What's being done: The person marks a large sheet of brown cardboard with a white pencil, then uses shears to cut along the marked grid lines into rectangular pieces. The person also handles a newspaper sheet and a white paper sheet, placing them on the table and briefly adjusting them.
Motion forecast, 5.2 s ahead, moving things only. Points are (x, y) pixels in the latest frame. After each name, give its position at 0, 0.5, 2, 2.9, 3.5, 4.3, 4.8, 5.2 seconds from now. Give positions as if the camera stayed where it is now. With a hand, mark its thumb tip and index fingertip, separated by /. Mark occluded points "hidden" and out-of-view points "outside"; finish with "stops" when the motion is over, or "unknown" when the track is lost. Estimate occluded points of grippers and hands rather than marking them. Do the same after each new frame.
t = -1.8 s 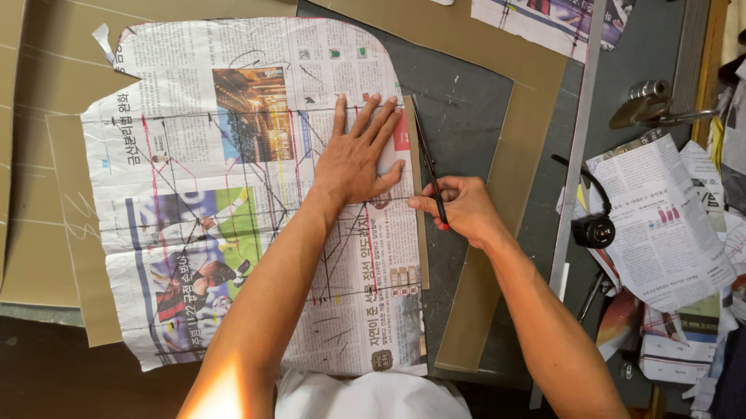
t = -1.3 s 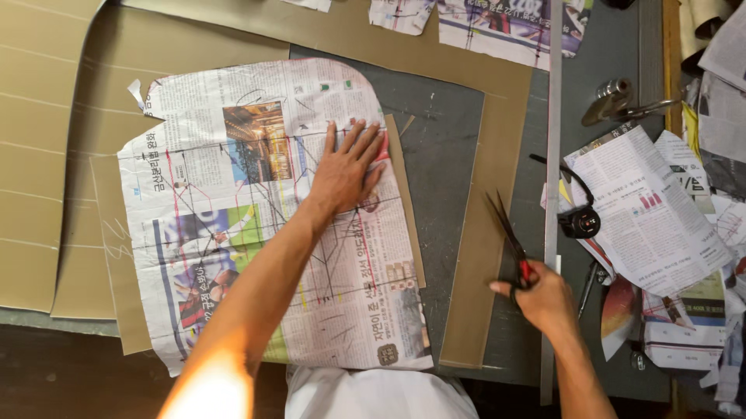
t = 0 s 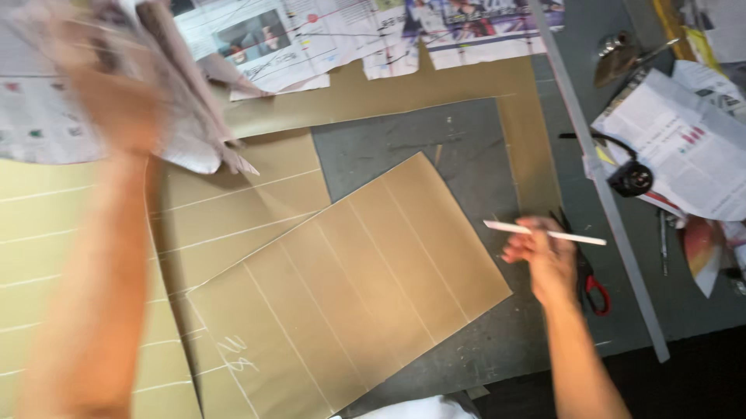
rounded newspaper pattern: (111, 87) (174, 55) stops
white pencil: (545, 233) (433, 178) (506, 259) (637, 286) (462, 145) (466, 120) (594, 326) outside
brown lined rectangular sheet: (347, 285) (347, 285) (347, 285) (347, 285) (347, 285) (243, 189) (492, 259) (612, 334)
brown rectangular sheet with white back: (239, 221) (239, 221) (280, 250) (446, 283) (384, 232) (334, 225) (480, 339) (569, 409)
left hand: (187, 91)/(181, 69) (374, 182)/(397, 154) (371, 217)/(343, 187) (387, 405)/(390, 381) (304, 294)/(261, 303) (231, 267)/(224, 263) (406, 281)/(396, 274) (460, 320)/(463, 303)
right hand: (530, 221)/(521, 223) (404, 167)/(406, 161) (483, 253)/(497, 226) (598, 259)/(598, 245) (438, 158)/(453, 127) (464, 134)/(463, 114) (571, 363)/(586, 352) outside

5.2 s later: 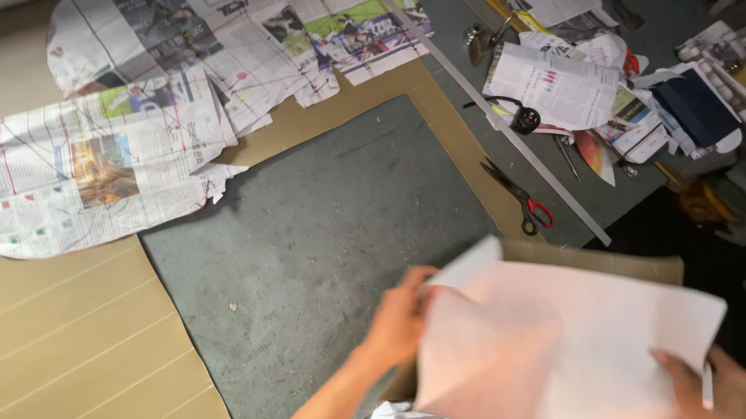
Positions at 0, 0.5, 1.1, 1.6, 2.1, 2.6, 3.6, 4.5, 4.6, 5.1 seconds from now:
white pencil: (708, 382) (439, 197) (429, 209) (429, 212) (435, 209) (434, 212) (430, 209) (452, 203) (475, 185) (508, 158)
brown lined rectangular sheet: (571, 265) (297, 201) (303, 200) hidden hidden hidden hidden hidden hidden hidden
brown rectangular sheet with white back: (565, 347) (342, 263) (328, 269) (329, 270) (332, 260) stops
left hand: (431, 294)/(430, 280) (244, 301)/(180, 288) (211, 312)/(197, 318) (215, 309)/(192, 305) (215, 296)/(195, 291) (214, 293)/(194, 287) (215, 301)/(197, 295) (213, 302)/(194, 295) (228, 293)/(204, 286) (444, 258)/(435, 235)
right hand: (652, 349)/(676, 341) (429, 197)/(435, 180) (419, 209)/(422, 200) (420, 212)/(423, 202) (422, 210)/(427, 200) (423, 211)/(427, 201) (426, 210)/(424, 199) (450, 203)/(441, 192) (477, 188)/(463, 180) (513, 174)/(508, 171)

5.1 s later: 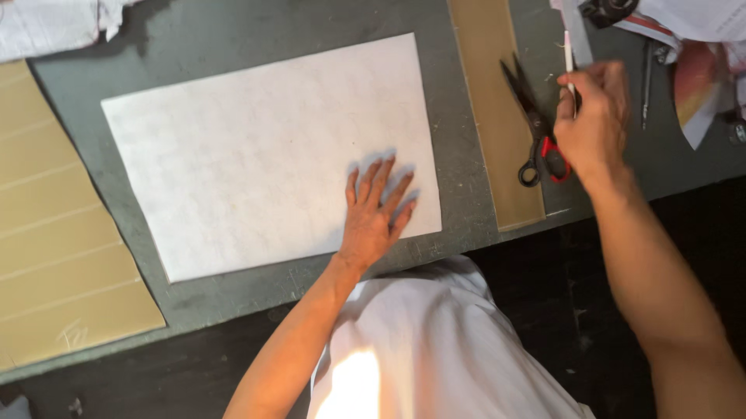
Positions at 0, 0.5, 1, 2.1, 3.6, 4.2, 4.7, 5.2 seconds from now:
black shears with red handle: (537, 128) (537, 128) (537, 128) (548, 147) (547, 160) (448, 332) (449, 317) (451, 315)
white pencil: (570, 72) (575, 137) stops
brown rectangular sheet with white back: (280, 159) (299, 160) (299, 168) (299, 180) stops
left hand: (410, 204)/(408, 173) (181, 238)/(150, 230) (180, 266)/(163, 261) (277, 262)/(256, 245) (422, 243)/(429, 219) (437, 253)/(444, 232) (438, 256)/(445, 231) (440, 258)/(446, 233)
right hand: (562, 103)/(558, 96) (424, 190)/(428, 154) (435, 193)/(440, 159) (522, 179)/(532, 159) (541, 202)/(553, 161) (431, 373)/(432, 357) (425, 353)/(427, 333) (423, 350)/(431, 332)

